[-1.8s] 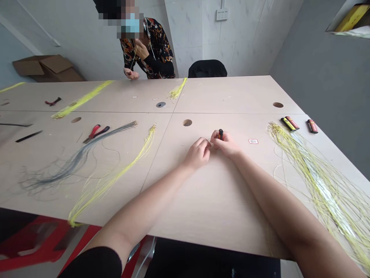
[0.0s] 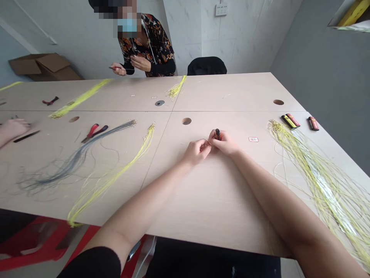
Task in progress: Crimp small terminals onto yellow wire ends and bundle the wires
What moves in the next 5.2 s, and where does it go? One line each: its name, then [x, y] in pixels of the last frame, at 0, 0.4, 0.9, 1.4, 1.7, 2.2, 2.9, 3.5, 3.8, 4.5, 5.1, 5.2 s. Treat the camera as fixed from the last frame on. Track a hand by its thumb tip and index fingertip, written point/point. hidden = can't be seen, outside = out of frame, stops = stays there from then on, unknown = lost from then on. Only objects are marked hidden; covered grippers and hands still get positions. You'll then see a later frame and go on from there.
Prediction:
orange and black lighter: [218, 134] [218, 134] [217, 135] [215, 134] [216, 134] [216, 134] [221, 131] [210, 144] stops
single thin yellow wire: [208, 143] [207, 142] [206, 141] [206, 142] [206, 142] [206, 142] [205, 140] [202, 137] stops
left hand: [210, 147]/[208, 150] [207, 142]/[208, 148] [206, 141]/[208, 148] [206, 142]/[207, 150] [206, 142]/[207, 149] [206, 142]/[207, 149] [206, 139]/[206, 146] stops
right hand: [210, 141]/[212, 142] [209, 141]/[211, 143] [208, 140]/[210, 142] [208, 140]/[210, 143] [208, 140]/[209, 143] [209, 140]/[210, 142] [208, 139]/[217, 141] [206, 136]/[210, 149] [204, 138]/[210, 150] [203, 138]/[210, 148] stops

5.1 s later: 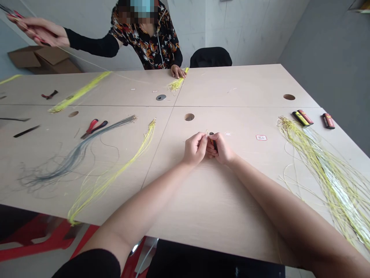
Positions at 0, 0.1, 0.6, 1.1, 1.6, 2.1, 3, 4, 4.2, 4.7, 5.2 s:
orange and black lighter: [213, 141] [213, 141] [213, 141] [213, 141] [221, 133] [226, 133] [223, 132] [226, 132] [225, 133] [223, 135] [222, 135]
right hand: [207, 136]/[214, 145] [207, 137]/[214, 145] [207, 136]/[213, 145] [207, 136]/[213, 145] [210, 132]/[214, 141] [209, 132]/[209, 137] [208, 132]/[208, 136] [209, 133]/[210, 132] [208, 133]/[208, 134] [208, 135]/[207, 137] [207, 134]/[207, 137]

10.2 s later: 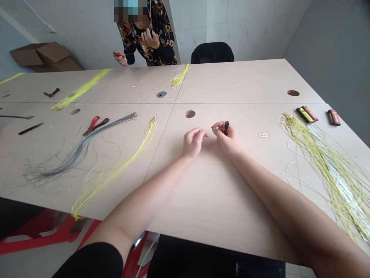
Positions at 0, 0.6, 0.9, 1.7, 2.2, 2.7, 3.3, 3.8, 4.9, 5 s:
single thin yellow wire: [208, 130] [208, 132] [208, 132] [208, 132] [209, 130] [219, 139] [227, 159] [205, 132] [208, 130] [209, 129]
left hand: [205, 129]/[206, 139] [207, 131]/[208, 141] [207, 131]/[209, 141] [207, 131]/[209, 140] [206, 130]/[208, 140] [215, 141]/[219, 144] [218, 154]/[229, 158] [199, 126]/[203, 135] [209, 130]/[209, 139] [209, 130]/[210, 140]

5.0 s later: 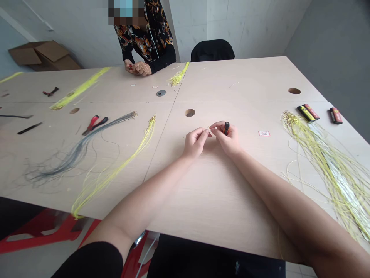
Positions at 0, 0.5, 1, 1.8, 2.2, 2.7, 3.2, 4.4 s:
orange and black lighter: [227, 128] [229, 127] [226, 126] [227, 126] [227, 125] [229, 126] [226, 130] [240, 122]
single thin yellow wire: [209, 128] [211, 130] [210, 131] [211, 131] [211, 130] [210, 129] [209, 131] [225, 116]
left hand: [209, 129]/[210, 138] [212, 131]/[211, 140] [212, 130]/[212, 140] [212, 130]/[212, 139] [212, 130]/[212, 139] [210, 129]/[210, 138] [209, 130]/[209, 140] [216, 144]/[216, 140]
right hand: [211, 128]/[211, 130] [212, 126]/[213, 131] [210, 128]/[211, 133] [210, 127]/[212, 134] [213, 126]/[212, 130] [211, 129]/[212, 128] [210, 130]/[209, 127] [222, 117]/[225, 120]

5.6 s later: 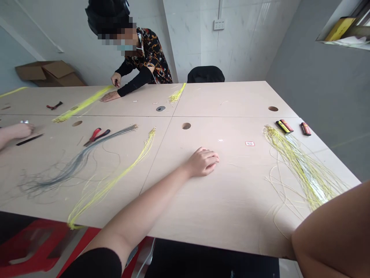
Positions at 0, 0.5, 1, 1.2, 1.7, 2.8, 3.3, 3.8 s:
orange and black lighter: hidden hidden hidden [292, 116] [220, 140] [230, 131] stops
left hand: [214, 163]/[217, 164] [213, 163]/[216, 165] [213, 164]/[215, 167] [213, 163]/[215, 167] [193, 146]/[195, 148] unknown

